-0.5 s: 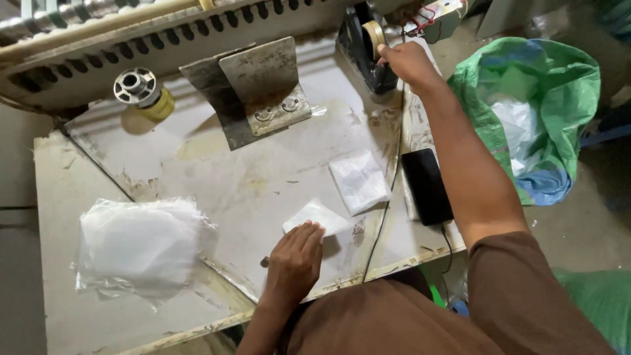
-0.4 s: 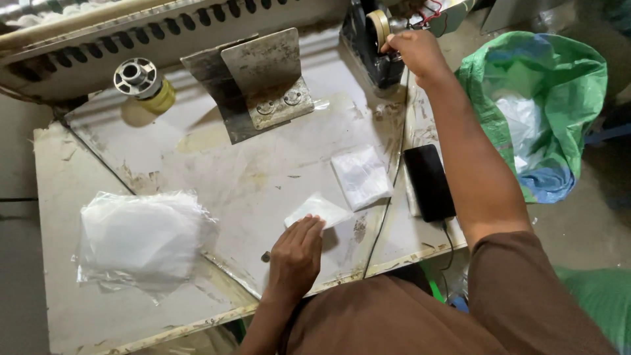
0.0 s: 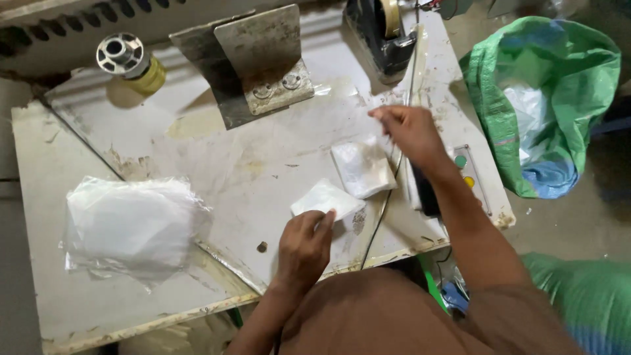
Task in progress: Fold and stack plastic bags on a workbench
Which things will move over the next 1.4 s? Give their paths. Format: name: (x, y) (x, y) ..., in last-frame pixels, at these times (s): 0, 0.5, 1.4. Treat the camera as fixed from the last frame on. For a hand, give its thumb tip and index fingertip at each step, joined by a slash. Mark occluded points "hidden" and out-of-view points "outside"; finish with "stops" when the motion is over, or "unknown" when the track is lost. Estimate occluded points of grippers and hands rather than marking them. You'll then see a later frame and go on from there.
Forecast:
folded white plastic bag: (326, 202) (367, 219) (531, 113)
square packet of folded plastic bags: (363, 167) (363, 167) (547, 102)
left hand: (330, 224)/(332, 215) (353, 209)/(361, 205) (332, 106)/(319, 78)
right hand: (378, 119)/(375, 121) (366, 217)/(386, 191) (509, 131)/(534, 123)

